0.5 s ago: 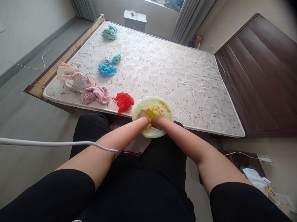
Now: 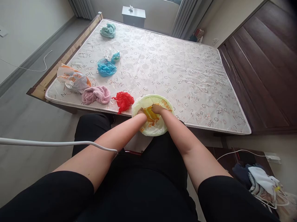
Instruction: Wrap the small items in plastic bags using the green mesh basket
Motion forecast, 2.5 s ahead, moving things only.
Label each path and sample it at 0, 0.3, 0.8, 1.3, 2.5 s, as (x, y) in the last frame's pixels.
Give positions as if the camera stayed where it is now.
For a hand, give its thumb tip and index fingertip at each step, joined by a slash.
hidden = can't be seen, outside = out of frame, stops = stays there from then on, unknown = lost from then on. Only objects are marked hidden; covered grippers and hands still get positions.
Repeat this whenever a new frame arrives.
green basket lined with a printed plastic bag: (153, 115) (153, 115) (152, 108) (155, 110) (152, 116)
right hand: (152, 109)/(151, 108) (152, 108)/(152, 111) (151, 100)/(146, 91) (156, 98)/(155, 90) (167, 114)/(169, 106)

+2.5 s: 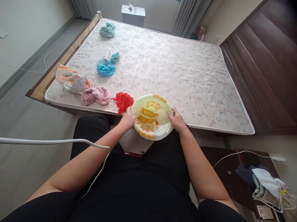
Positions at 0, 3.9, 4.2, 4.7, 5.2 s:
green basket lined with a printed plastic bag: (152, 117) (156, 103) stops
red plastic bag: (124, 102) (124, 105) (120, 107) (121, 123) (125, 135)
left hand: (134, 116)/(133, 107) (121, 107)/(119, 109) (114, 109)/(110, 109) (112, 120)/(114, 119) (124, 123)/(126, 120)
right hand: (168, 115)/(170, 107) (180, 112)/(178, 111) (182, 115)/(183, 112) (131, 131)/(132, 121) (128, 128)/(128, 121)

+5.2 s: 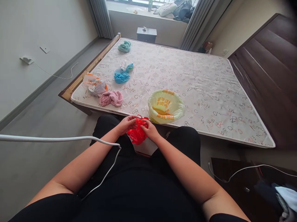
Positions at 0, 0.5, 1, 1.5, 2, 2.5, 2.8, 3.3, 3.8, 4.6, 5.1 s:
red plastic bag: (137, 132) (139, 135) (140, 135) (139, 131) (142, 132) (140, 137) (139, 136) (140, 137) (140, 140) (144, 139) (148, 139)
left hand: (137, 120)/(138, 119) (141, 122)/(141, 117) (142, 122)/(138, 123) (141, 120)/(137, 121) (141, 125)/(136, 123) (144, 124)/(138, 127) (144, 125)/(137, 127) (143, 127)/(136, 129) (143, 130)/(137, 132) (151, 126)/(146, 132) (150, 120)/(142, 129)
right hand: (140, 126)/(140, 121) (142, 126)/(139, 126) (140, 123)/(141, 123) (145, 122)/(146, 120) (142, 122)/(144, 125) (141, 124)/(145, 127) (142, 124)/(146, 128) (143, 128)/(147, 131) (144, 130)/(147, 133) (147, 126)/(151, 132) (149, 122)/(153, 130)

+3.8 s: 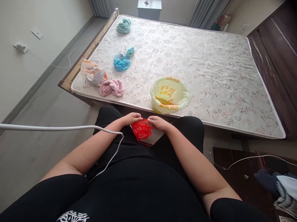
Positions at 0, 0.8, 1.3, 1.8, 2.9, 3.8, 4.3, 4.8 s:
red plastic bag: (142, 129) (145, 130) (149, 129) (147, 129) (146, 129) (146, 130) (146, 131) (145, 129)
left hand: (145, 120)/(139, 122) (153, 116)/(147, 122) (151, 109)/(143, 119) (148, 111)/(140, 121) (146, 108)/(138, 118) (147, 103)/(139, 113) (146, 101)/(138, 113) (148, 103)/(138, 113)
right hand: (145, 120)/(149, 123) (148, 116)/(153, 122) (150, 111)/(155, 120) (150, 115)/(155, 122) (152, 112)/(156, 122) (156, 109)/(160, 119) (159, 109)/(161, 119) (155, 106)/(160, 115)

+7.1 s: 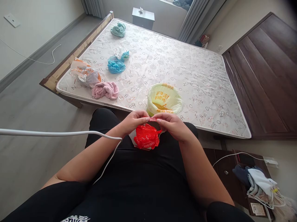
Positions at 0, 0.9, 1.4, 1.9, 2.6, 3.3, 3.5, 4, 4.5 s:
red plastic bag: (147, 136) (134, 127) (147, 114) (136, 109) (140, 110) (160, 104) stops
left hand: (151, 119)/(147, 121) (133, 104)/(131, 109) (120, 96)/(119, 99) (135, 104)/(138, 107) (136, 107)/(142, 106) unknown
right hand: (155, 120)/(151, 119) (138, 131)/(140, 119) (164, 110)/(164, 109) (132, 117)/(128, 116) (141, 107)/(139, 103) (159, 100)/(158, 96) (153, 109)/(150, 109) (140, 132)/(141, 133) (146, 120)/(142, 119)

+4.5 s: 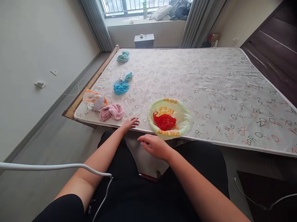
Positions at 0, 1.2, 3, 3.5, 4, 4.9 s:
green basket lined with a printed plastic bag: (169, 118) (167, 117) (165, 117) (170, 118) (163, 122) (161, 125)
red plastic bag: (165, 121) (165, 120) (162, 120) (165, 120) (160, 121) (159, 124)
left hand: (139, 119)/(139, 119) (152, 126)/(149, 125) (147, 128)/(147, 128) (147, 109)/(149, 112) (150, 110)/(149, 108) (147, 107)/(148, 106)
right hand: (145, 146)/(141, 144) (180, 129)/(182, 128) (185, 122)/(185, 121) (199, 103)/(203, 101) (179, 100)/(174, 108) (174, 104)/(178, 105)

